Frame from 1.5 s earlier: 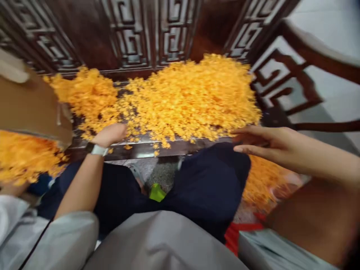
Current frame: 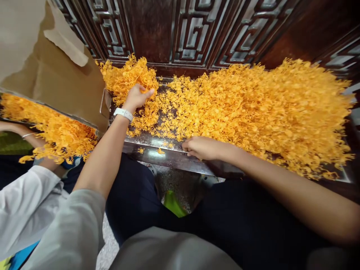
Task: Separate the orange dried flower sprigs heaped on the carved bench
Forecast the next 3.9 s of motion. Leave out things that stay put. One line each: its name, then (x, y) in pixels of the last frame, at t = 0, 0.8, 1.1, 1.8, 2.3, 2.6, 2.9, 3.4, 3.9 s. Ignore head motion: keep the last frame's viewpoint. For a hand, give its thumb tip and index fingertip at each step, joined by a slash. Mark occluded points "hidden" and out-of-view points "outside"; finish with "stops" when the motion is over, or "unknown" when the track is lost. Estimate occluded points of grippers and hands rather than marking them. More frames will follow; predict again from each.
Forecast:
orange dried flower sprig: hidden hidden hidden hidden hidden (154, 113) (261, 42) hidden (326, 44)
small orange flower cluster: hidden (152, 83) (193, 48) hidden hidden hidden hidden hidden hidden
left hand: (153, 96)/(146, 92) (155, 87)/(153, 84) (157, 96)/(146, 88) (139, 104)/(133, 81) (145, 108)/(151, 92) unknown
right hand: (189, 155)/(189, 156) (150, 78)/(156, 86) (181, 54)/(179, 62) (194, 153)/(186, 159) (206, 129)/(200, 132) (191, 132)/(186, 140) (247, 43)/(236, 59) unknown

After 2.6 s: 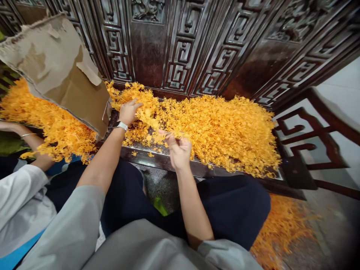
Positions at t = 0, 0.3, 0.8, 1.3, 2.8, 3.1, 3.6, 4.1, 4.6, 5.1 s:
orange dried flower sprig: (151, 120) (204, 90) (315, 6) (227, 95) (190, 113) (172, 86) (183, 100) (170, 111) (163, 107) (157, 104)
right hand: (172, 132)/(170, 138) (198, 90)/(195, 95) outside/(320, 14) (237, 90)/(223, 99) (232, 89)/(231, 106) unknown

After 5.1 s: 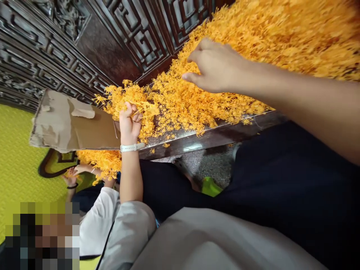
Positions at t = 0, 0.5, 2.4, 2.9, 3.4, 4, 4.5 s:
orange dried flower sprig: (128, 105) (145, 109) (132, 104) (142, 104) (125, 107) (151, 106) (134, 123)
left hand: (132, 98)/(131, 109) (150, 109)/(142, 107) (132, 107)/(127, 108) (138, 97)/(140, 100) (127, 105)/(123, 107) (150, 101)/(153, 108) (132, 109)/(130, 125)
right hand: (175, 83)/(185, 76) (166, 129)/(161, 129) (158, 125)/(163, 131) (159, 108)/(164, 111) (165, 190)/(174, 191) (158, 96)/(164, 93) outside

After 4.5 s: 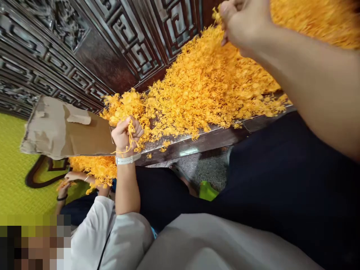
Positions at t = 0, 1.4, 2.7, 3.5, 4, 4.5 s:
orange dried flower sprig: (131, 126) (148, 126) (162, 128) (164, 136) (169, 134) (166, 135)
left hand: (130, 113)/(128, 129) (153, 118)/(143, 130) (174, 120)/(158, 128) (176, 124)/(160, 134) (183, 127)/(165, 135) (174, 121)/(159, 133)

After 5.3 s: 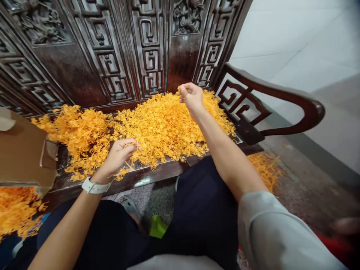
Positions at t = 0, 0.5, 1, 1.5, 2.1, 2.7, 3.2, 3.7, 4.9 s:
orange dried flower sprig: (130, 156) (136, 147) (119, 157) (120, 160) (123, 145) (119, 161) (124, 156) (113, 151) (117, 149)
left hand: (138, 147)/(139, 150) (140, 135)/(145, 138) (118, 135)/(122, 148) (121, 148)/(121, 161) (135, 143)/(134, 124) (127, 140)/(132, 139) (136, 137)/(135, 143) (109, 127)/(114, 131) (123, 133)/(124, 135)
right hand: (178, 94)/(177, 90) (140, 138)/(145, 139) unknown

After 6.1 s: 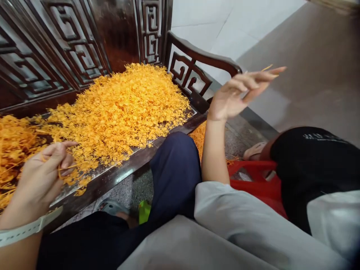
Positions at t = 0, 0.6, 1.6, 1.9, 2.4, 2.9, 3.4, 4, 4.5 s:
orange dried flower sprig: (69, 169) (69, 157) (62, 150) (70, 167) (42, 163) (29, 163) (12, 142) (71, 157) (25, 157)
left hand: (69, 142)/(77, 145) (60, 146)/(64, 135) (41, 151)/(46, 130) (60, 148)/(52, 151) (23, 145)/outside outside (44, 123)/(5, 119) (62, 142)/(29, 123) outside

